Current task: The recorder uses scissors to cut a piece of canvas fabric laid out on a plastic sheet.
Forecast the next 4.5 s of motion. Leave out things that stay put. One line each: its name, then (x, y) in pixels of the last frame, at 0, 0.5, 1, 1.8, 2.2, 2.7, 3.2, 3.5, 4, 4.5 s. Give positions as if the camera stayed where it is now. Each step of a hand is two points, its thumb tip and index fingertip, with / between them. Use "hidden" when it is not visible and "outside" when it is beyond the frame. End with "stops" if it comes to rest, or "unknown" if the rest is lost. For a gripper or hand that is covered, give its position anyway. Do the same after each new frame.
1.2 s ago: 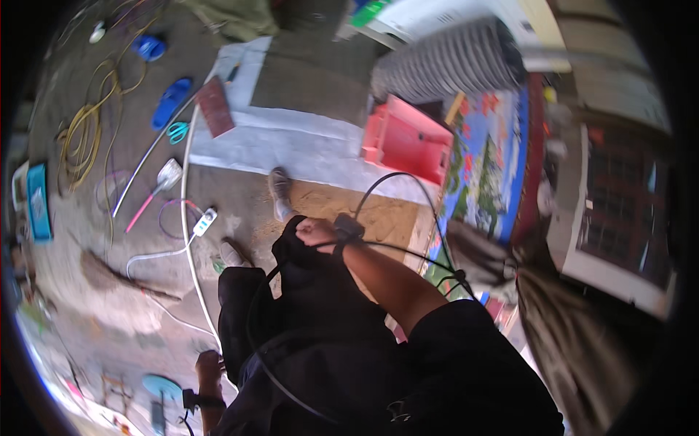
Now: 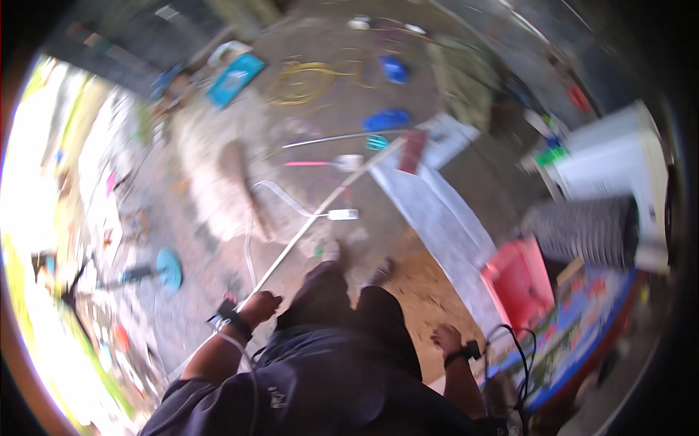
left hand: (271, 308)/(273, 303) (223, 327)/(224, 324) (218, 348)/(223, 350) (228, 347)/(233, 348) (198, 331)/(201, 332) (198, 312)/(201, 311) (227, 301)/(230, 298) (273, 273)/(273, 276) (295, 208)/(291, 214) (330, 130)/(330, 128)
right hand: (433, 329)/(433, 326) (379, 274)/(383, 267) (301, 245)/(305, 241) (326, 231)/(329, 230) (318, 276)/(322, 272) (301, 339)/(306, 334) (325, 327)/(325, 325) (373, 294)/(371, 295) (370, 246)/(365, 249) (378, 166)/(378, 167)

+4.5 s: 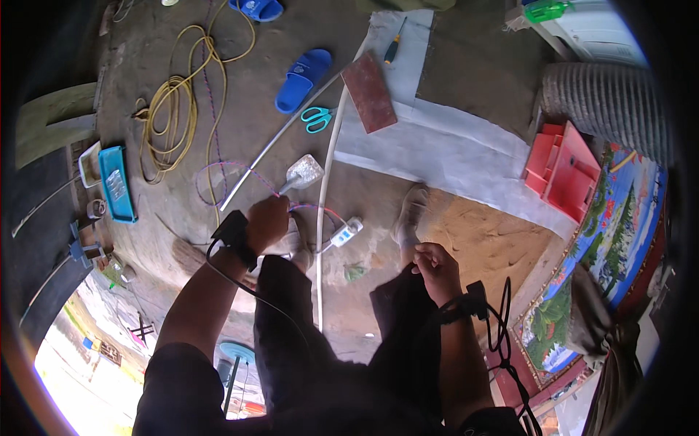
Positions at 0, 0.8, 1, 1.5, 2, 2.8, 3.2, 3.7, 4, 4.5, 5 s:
teal-handled scissors: (320, 118) (324, 126) (319, 158) (477, 303) (604, 226) (636, 126) (654, 120) (620, 60) (578, 72) (548, 72) (544, 81)
left hand: (287, 216)/(284, 210) (316, 134)/(310, 127) (313, 175)/(303, 170) (461, 333)/(438, 315) (598, 266)/(579, 245) (643, 126)/(623, 112) unknown
right hand: (417, 259)/(416, 253) (449, 187)/(447, 179) (449, 188)/(447, 184) (537, 274)/(531, 265) (584, 290)/(574, 288) (652, 247)/(646, 248) (650, 216)/(645, 216) (624, 105)/(618, 99) (578, 99)/(568, 93) (543, 89)/(538, 84) (544, 90)/(539, 86)

